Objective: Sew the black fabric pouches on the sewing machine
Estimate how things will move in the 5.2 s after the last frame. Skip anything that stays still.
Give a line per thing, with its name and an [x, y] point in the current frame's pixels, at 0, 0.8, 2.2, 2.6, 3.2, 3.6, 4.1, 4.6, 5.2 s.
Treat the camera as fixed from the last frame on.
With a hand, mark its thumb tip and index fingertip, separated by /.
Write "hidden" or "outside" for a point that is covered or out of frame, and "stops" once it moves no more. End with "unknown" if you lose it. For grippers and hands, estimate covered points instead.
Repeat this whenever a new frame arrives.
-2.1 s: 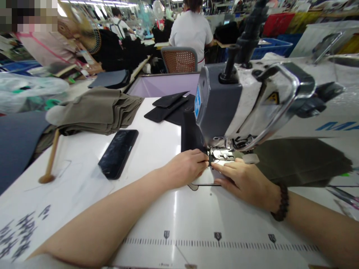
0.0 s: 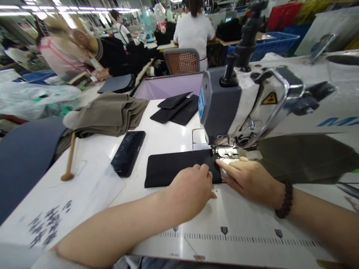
black fabric pouch: [181, 167] [182, 167] [181, 145] [179, 145] [190, 161] [195, 167] [200, 147] [200, 143] [200, 142]
left hand: [215, 195]/[207, 178] [210, 188]/[211, 187] [207, 160]/[211, 156] [202, 159]/[208, 150] [163, 157]/[170, 135] [205, 188]/[204, 171] [211, 165]/[209, 152] [210, 162]/[209, 150] [210, 162]/[211, 150]
right hand: [223, 175]/[217, 164] [225, 189]/[221, 185] [221, 173]/[217, 162] [221, 173]/[217, 163] [228, 173]/[225, 171] [228, 182]/[222, 176] [221, 180]/[216, 170] [220, 178]/[215, 166] [220, 178]/[214, 165]

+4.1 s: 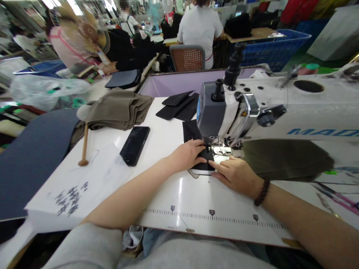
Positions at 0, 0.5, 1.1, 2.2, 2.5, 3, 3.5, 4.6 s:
black fabric pouch: [197, 144] [198, 140] [198, 139] [196, 140] [195, 135] [194, 129] [179, 147] [182, 158]
left hand: [206, 160]/[205, 149] [205, 158]/[206, 147] [205, 157]/[207, 147] [201, 165]/[207, 162] [202, 159]/[206, 156] [204, 151]/[206, 150] [204, 165]/[200, 160] [204, 174]/[207, 172]
right hand: [213, 174]/[210, 164] [212, 172]/[209, 162] [213, 171]/[209, 160] [215, 175]/[212, 166] [214, 170]/[212, 160] [214, 166]/[211, 155] [214, 167]/[212, 156] [214, 178]/[213, 170]

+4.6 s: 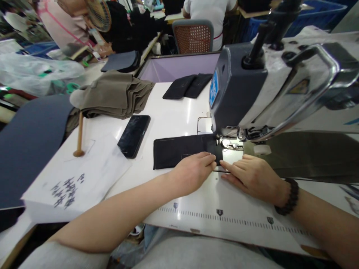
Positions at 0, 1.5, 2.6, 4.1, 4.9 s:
black fabric pouch: [187, 152] [188, 134] [175, 100] stops
olive fabric piece: [306, 155] [306, 155] [301, 154] [329, 165] [202, 182]
left hand: [212, 170]/[214, 168] [208, 153]/[210, 151] unknown
right hand: [223, 175]/[221, 165] [224, 167]/[221, 153] [289, 168]/[284, 167] [345, 195]/[346, 208] outside/[251, 220]

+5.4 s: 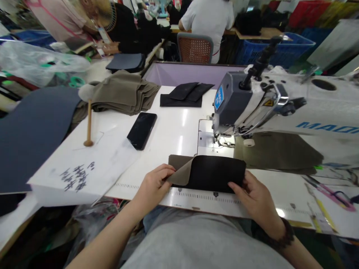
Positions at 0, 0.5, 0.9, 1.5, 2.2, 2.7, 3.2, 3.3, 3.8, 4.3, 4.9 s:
black fabric pouch: [210, 173] [204, 174] [205, 175] [205, 175] [205, 173] stops
left hand: [170, 179]/[178, 177] [173, 177]/[179, 168] [173, 177]/[178, 166] [174, 178]/[178, 166] [174, 177]/[178, 166] [175, 176]/[177, 166] [181, 170]/[178, 168] [182, 170]/[178, 169] [181, 171]/[177, 168] [182, 171]/[179, 169] [187, 170]/[193, 165]
right hand: [230, 183]/[232, 169] [228, 181]/[226, 171] [227, 180]/[227, 171] [226, 182]/[226, 171] [227, 180]/[227, 171] [226, 179]/[226, 171] [230, 176]/[227, 169] [230, 176]/[227, 169] [231, 174]/[227, 168] [230, 174]/[226, 167] [227, 172]/[228, 169]

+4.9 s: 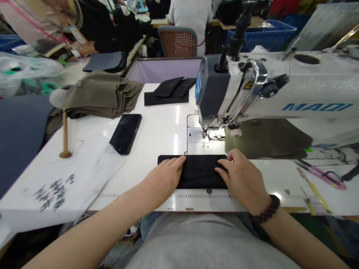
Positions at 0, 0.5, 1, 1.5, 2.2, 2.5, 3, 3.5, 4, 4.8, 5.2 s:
black fabric pouch: [194, 171] [193, 171] [194, 171] [193, 164] [194, 133] [193, 132] [194, 131] [194, 129] [193, 128] [191, 118] [190, 116]
left hand: [177, 170]/[183, 164] [202, 181]/[199, 168] [196, 187]/[190, 159] [179, 169]/[186, 161] [203, 149]/[202, 137] [202, 148]/[201, 135] [202, 147]/[201, 134] [203, 146]/[201, 134] [203, 152]/[203, 149] [202, 141]/[202, 140] [201, 139]/[202, 137]
right hand: [219, 166]/[220, 163] [205, 176]/[202, 162] [203, 181]/[202, 161] [204, 175]/[205, 161] [211, 155]/[207, 149] [211, 153]/[207, 146] [210, 152]/[207, 145] [210, 151]/[207, 144] [211, 157]/[208, 154] [209, 149]/[206, 143] [209, 150]/[206, 143]

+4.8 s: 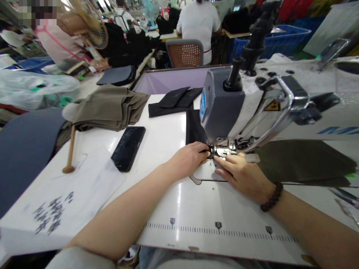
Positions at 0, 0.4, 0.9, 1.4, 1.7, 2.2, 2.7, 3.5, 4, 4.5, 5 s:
black fabric pouch: [197, 132] [196, 129] [195, 128] [182, 167] [181, 167] [183, 158] [182, 150] [182, 143] [173, 137] [194, 167] [198, 153]
left hand: [209, 159]/[209, 157] [208, 156]/[209, 153] [208, 154]/[209, 152] [211, 186]/[205, 177] [209, 186]/[211, 182] [208, 177]/[212, 172] [207, 165]/[210, 161] [205, 159]/[208, 156] [187, 145]/[194, 136] [167, 157]/[168, 138] [209, 174]/[209, 161]
right hand: [218, 170]/[215, 161] [218, 170]/[215, 160] [218, 169]/[215, 160] [221, 175]/[217, 168] [220, 189]/[217, 181] [219, 181]/[217, 173] [218, 173]/[216, 163] [219, 172]/[216, 164] [219, 172]/[216, 165] [220, 174]/[216, 166] [221, 182]/[216, 173]

